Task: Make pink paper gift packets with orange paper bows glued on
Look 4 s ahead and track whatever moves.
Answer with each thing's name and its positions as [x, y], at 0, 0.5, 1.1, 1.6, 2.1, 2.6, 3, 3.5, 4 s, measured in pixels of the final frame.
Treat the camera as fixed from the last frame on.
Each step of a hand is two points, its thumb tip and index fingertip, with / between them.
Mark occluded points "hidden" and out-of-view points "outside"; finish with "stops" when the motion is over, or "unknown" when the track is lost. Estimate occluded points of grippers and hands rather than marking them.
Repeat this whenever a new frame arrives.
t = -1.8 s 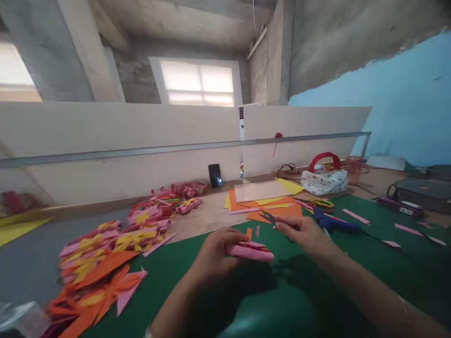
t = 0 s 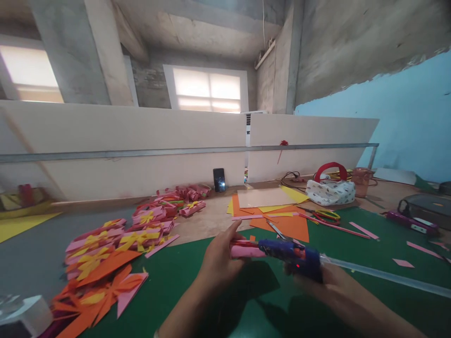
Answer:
blue hot glue gun: [296, 256] [289, 255] [287, 258] [299, 256] [311, 252] [314, 253] [303, 257] [299, 257] [299, 255]
left hand: [242, 259]/[243, 222] [244, 260]/[245, 225] [249, 258]/[257, 246] [248, 257]/[257, 247] [250, 258]/[247, 251] [245, 256]/[248, 243] [245, 257]/[246, 230] [246, 257]/[247, 230] [245, 256]/[245, 241]
right hand: [293, 276]/[286, 275] [286, 271]/[285, 276] [288, 278]/[284, 279] [299, 274]/[295, 275] [307, 270]/[302, 272] [306, 271]/[302, 272] [301, 273]/[305, 285] [298, 274]/[293, 272] [298, 274]/[286, 254]

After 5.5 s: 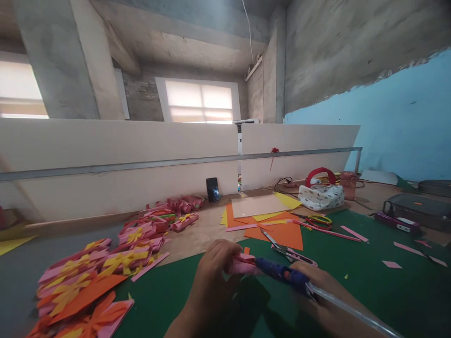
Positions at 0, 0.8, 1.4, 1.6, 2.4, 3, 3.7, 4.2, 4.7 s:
pink paper packet with orange strip: [243, 265] [242, 256] [237, 257] [237, 257] [234, 261] [236, 264] [237, 250] [233, 257] [222, 260]
blue hot glue gun: [285, 274] [337, 242] stops
left hand: [246, 268]/[242, 259] [238, 259]/[230, 241] [237, 259]/[229, 237] [238, 262]/[233, 239] [237, 266]/[233, 236] [242, 269]/[234, 235] [243, 260]/[230, 231] [228, 250]/[220, 231] [217, 244]/[218, 233]
right hand: [289, 289]/[288, 293] [296, 238]/[284, 231] [248, 251]/[243, 251] [250, 250]/[246, 253] [246, 250]/[236, 248] [247, 251]/[241, 257] [247, 236]/[243, 240] [252, 234]/[240, 223] [231, 247]/[230, 253]

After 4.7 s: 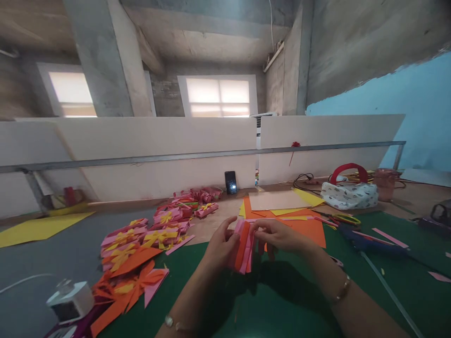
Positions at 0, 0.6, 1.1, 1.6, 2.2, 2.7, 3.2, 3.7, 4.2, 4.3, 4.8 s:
pink paper packet with orange strip: [244, 246] [247, 238] [249, 238] [247, 242] [242, 239] [245, 239] [249, 245] [239, 235] [238, 234] [239, 234] [248, 229]
left hand: [239, 231]/[239, 221] [242, 247]/[240, 239] [243, 245]/[243, 237] [242, 232]/[239, 228] [244, 233]/[240, 223] [245, 234]/[241, 222] [250, 241]/[246, 227] [238, 233]/[235, 224] [237, 232]/[234, 224] [238, 232]/[234, 225] [251, 239]/[248, 227]
right hand: [252, 235]/[252, 241] [253, 235]/[254, 232] [256, 234]/[255, 215] [250, 230]/[251, 216] [247, 234]/[240, 235] [246, 231]/[247, 227] [248, 224]/[249, 225] [244, 235]/[245, 236] [243, 235]/[250, 235] [245, 235]/[252, 234] [251, 233]/[252, 229]

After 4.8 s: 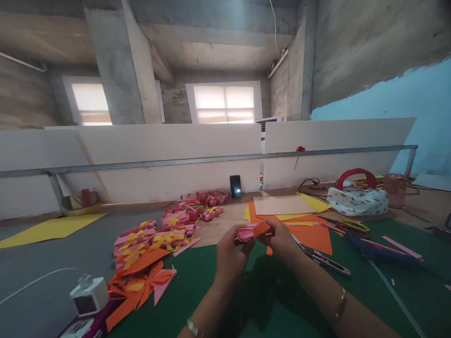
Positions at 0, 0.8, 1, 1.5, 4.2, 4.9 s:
pink paper packet with orange strip: [252, 232] [244, 225] [245, 227] [247, 231] [204, 245] [204, 245]
left hand: [256, 242]/[252, 230] [245, 231]/[238, 230] [248, 236]/[239, 230] [252, 240]/[246, 232] unknown
right hand: [255, 236]/[256, 232] [259, 224]/[256, 217] [260, 227]/[258, 219] [256, 233]/[249, 224] [160, 275]/[158, 283] [262, 320]/[252, 290]

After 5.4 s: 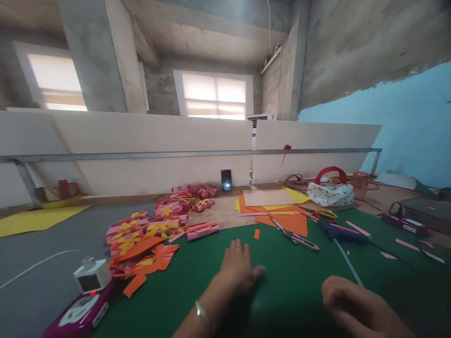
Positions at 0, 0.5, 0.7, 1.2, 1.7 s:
left hand: [262, 273]/[257, 261] [210, 279]/[218, 275] [172, 285]/[176, 268] [183, 290]/[174, 272] [184, 291]/[169, 272]

